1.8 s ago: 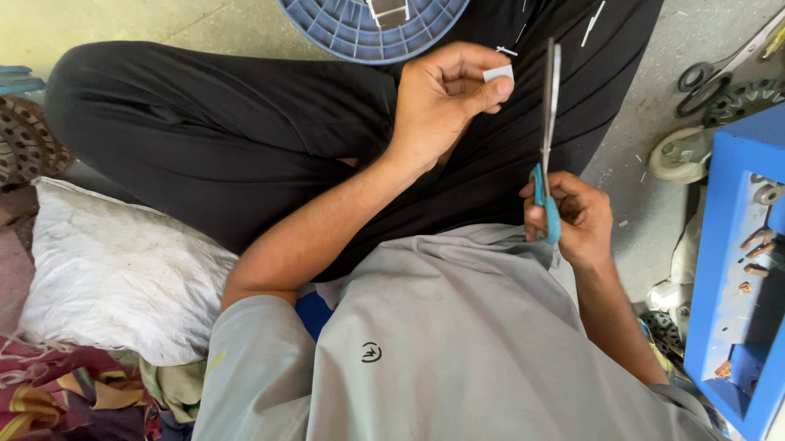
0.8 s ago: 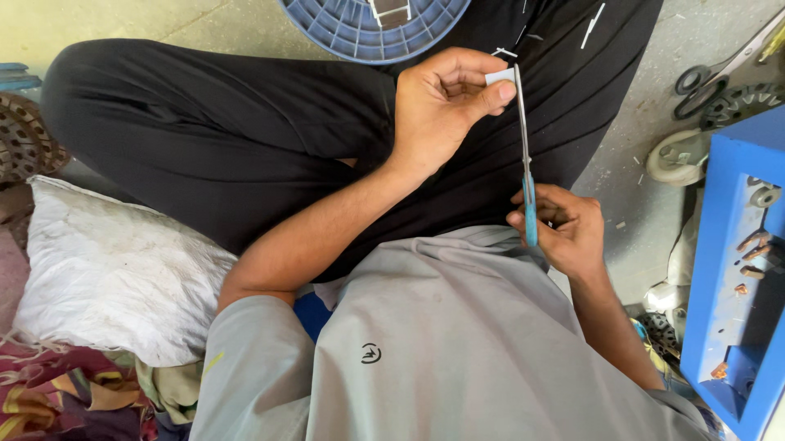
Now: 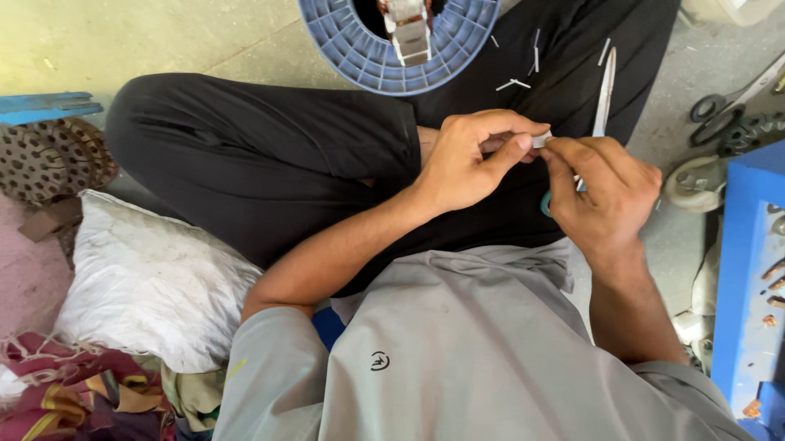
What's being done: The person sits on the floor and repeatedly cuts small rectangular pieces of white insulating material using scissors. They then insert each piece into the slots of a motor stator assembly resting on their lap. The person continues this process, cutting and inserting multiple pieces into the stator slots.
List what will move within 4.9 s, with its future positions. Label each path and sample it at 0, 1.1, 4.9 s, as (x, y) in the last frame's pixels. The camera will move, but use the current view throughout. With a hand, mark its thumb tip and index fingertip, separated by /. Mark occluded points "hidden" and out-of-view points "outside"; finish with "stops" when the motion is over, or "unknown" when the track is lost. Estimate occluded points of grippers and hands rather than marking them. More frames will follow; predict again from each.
left hand: (529, 136)/(547, 126) (522, 140)/(521, 140) unknown
right hand: (547, 145)/(557, 146) (531, 139)/(543, 132) unknown

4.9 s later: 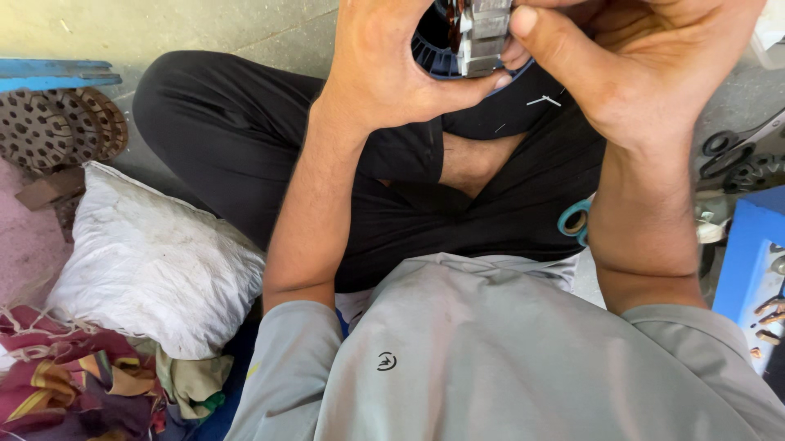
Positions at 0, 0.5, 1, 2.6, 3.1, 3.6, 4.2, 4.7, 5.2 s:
scissors with teal handles: (581, 214) (581, 214) (581, 214) (581, 214) (581, 214) (581, 214) (645, 174) (632, 186) (557, 212)
small white insulation piece: hidden hidden hidden hidden hidden hidden (590, 148) (579, 145) (569, 123)
motor stator with copper windings: hidden hidden (457, 31) outside outside (484, 72) stops

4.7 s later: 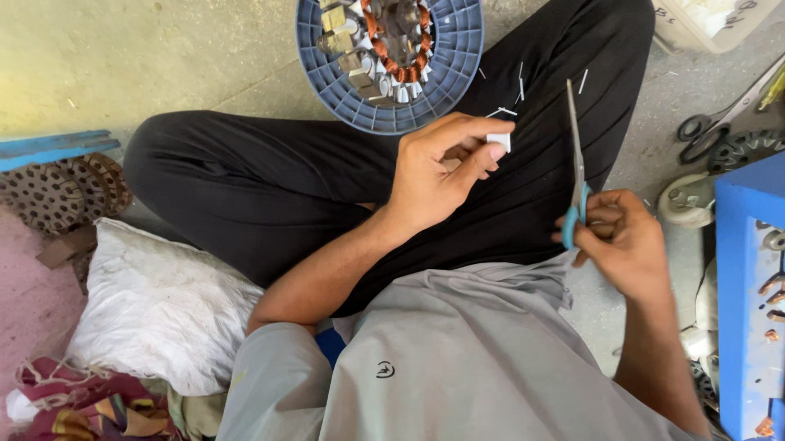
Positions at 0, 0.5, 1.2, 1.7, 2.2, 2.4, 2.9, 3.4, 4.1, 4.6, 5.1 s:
scissors with teal handles: (579, 175) (513, 209) (567, 201) (515, 211) (510, 212) (530, 201) (555, 169) (473, 214) stops
small white insulation piece: (499, 142) (485, 124) (489, 152) (479, 138) (476, 144) (472, 146) (504, 163) (517, 172) (452, 146) (396, 66) (363, 49)
motor stator with copper windings: (380, 39) (380, 39) (380, 39) (380, 39) (380, 39) (380, 39) (380, 39) (380, 39) (380, 39) (390, 52) (383, 61)
left hand: (500, 147)/(507, 121) (486, 137)/(485, 109) (490, 152)/(483, 146) (479, 145)/(476, 125) (479, 149)/(475, 132) (477, 152)/(474, 128) (492, 164)/(496, 158) (504, 182)/(503, 166) (437, 152)/(430, 150) (415, 80)/(347, 14) (411, 109)/(338, 32)
right hand: (566, 227)/(578, 205) (498, 268)/(506, 244) (532, 263)/(530, 236) (501, 272)/(506, 243) (499, 267)/(505, 244) (515, 252)/(524, 232) (540, 208)/(554, 189) (533, 175)/(542, 166) (458, 135)/(466, 121) (425, 73)/(409, 54) (401, 54)/(381, 38)

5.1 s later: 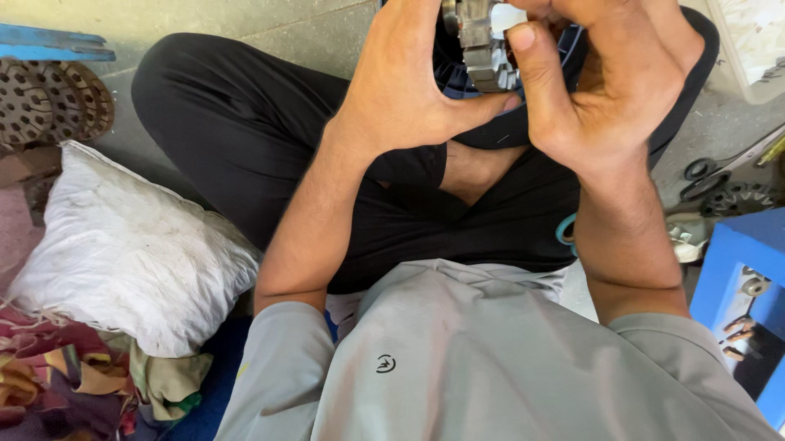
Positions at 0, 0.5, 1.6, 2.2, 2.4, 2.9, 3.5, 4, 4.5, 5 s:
scissors with teal handles: (565, 229) (565, 229) (565, 229) (565, 229) (565, 229) (565, 229) (565, 229) (639, 197) (639, 196) (622, 215)
small white insulation piece: (507, 18) (494, 10) hidden (513, 9) (512, 9) outside (575, 180) (559, 186) (576, 154) (560, 140)
motor stator with copper windings: (487, 37) (478, 29) (488, 25) (494, 30) (494, 27) (497, 24) (503, 36) stops
left hand: (510, 98)/outside (449, 33)/(432, 3) (464, 30)/(455, 11) (465, 30)/(455, 11) (464, 32)/(454, 14) (461, 27)/outside (574, 183)/(549, 185) (579, 215)/(556, 177) (580, 163)/(594, 143) (565, 151)/(567, 127)
right hand: (545, 36)/(540, 12) (540, 35)/(529, 5) (543, 46)/outside (571, 24)/outside (574, 24)/outside (569, 5)/(573, 0) (593, 179)/(607, 173) (584, 233)/(615, 233) (605, 237)/(610, 229) (565, 272)/(566, 239)

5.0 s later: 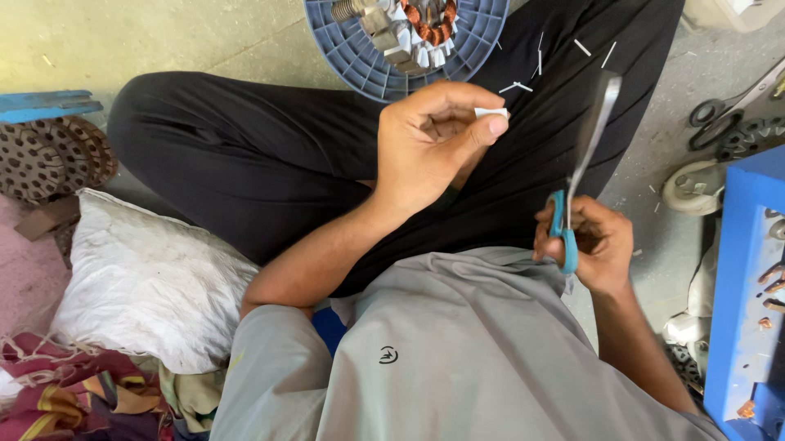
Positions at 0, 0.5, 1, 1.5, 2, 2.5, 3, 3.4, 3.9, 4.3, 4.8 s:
scissors with teal handles: (578, 178) (512, 188) (513, 184) (516, 184) (631, 136) (612, 109) stops
small white insulation piece: (492, 114) (487, 102) (492, 103) (494, 107) (510, 110) (541, 162) (545, 161) (528, 166) (555, 141) (496, 54) (436, 12)
motor stator with copper windings: (412, 21) (412, 21) (412, 21) (412, 21) (412, 21) (412, 21) (412, 21) (412, 21) (412, 21) (405, 13) (394, 14)
left hand: (499, 124)/(496, 99) (483, 115)/(475, 86) (486, 119)/(475, 92) (487, 119)/(477, 95) (503, 129)/(497, 102) (538, 172)/(529, 153) (544, 155)/(548, 140) (528, 160)/(526, 157) (500, 109)/(504, 117) (438, 66)/outside (435, 68)/outside
right hand: (543, 245)/(542, 211) (505, 251)/(508, 222) (502, 244)/(509, 217) (506, 244)/(513, 218) (587, 179)/(634, 176) (543, 164)/(553, 157) (560, 159)/(567, 151) (541, 156)/(553, 139) (563, 121)/(580, 106) (491, 39)/(499, 23) outside

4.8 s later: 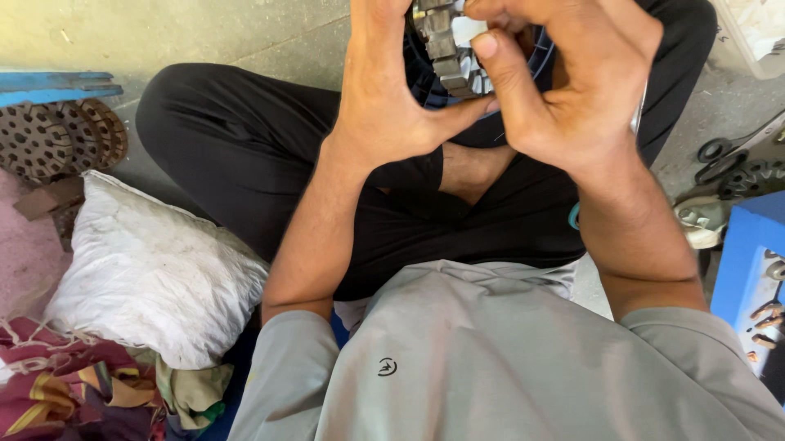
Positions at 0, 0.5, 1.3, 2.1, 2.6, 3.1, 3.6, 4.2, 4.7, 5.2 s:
small white insulation piece: (467, 31) (460, 30) (481, 31) (276, 234) (276, 234) (276, 234) (276, 234) (339, 224) (425, 209) (460, 195)
motor stator with copper windings: (449, 40) (444, 34) (452, 44) (467, 30) stops
left hand: (484, 97)/outside (418, 47)/(396, 9) (428, 52)/(416, 33) (291, 142)/(318, 136) (388, 171)/(393, 170) (227, 244)/(220, 239) (259, 244)/(257, 235) (263, 213)/(259, 195) (429, 205)/(429, 201) (466, 192)/(459, 185)
right hand: (498, 29)/(497, 20) (506, 42)/(480, 24) (500, 71)/(489, 60) (473, 129)/(480, 125) (312, 261)/(292, 246) (371, 209)/(371, 207) (386, 202)/(390, 200) (416, 215)/(414, 205) (440, 207)/(441, 200) (480, 186)/(483, 178)

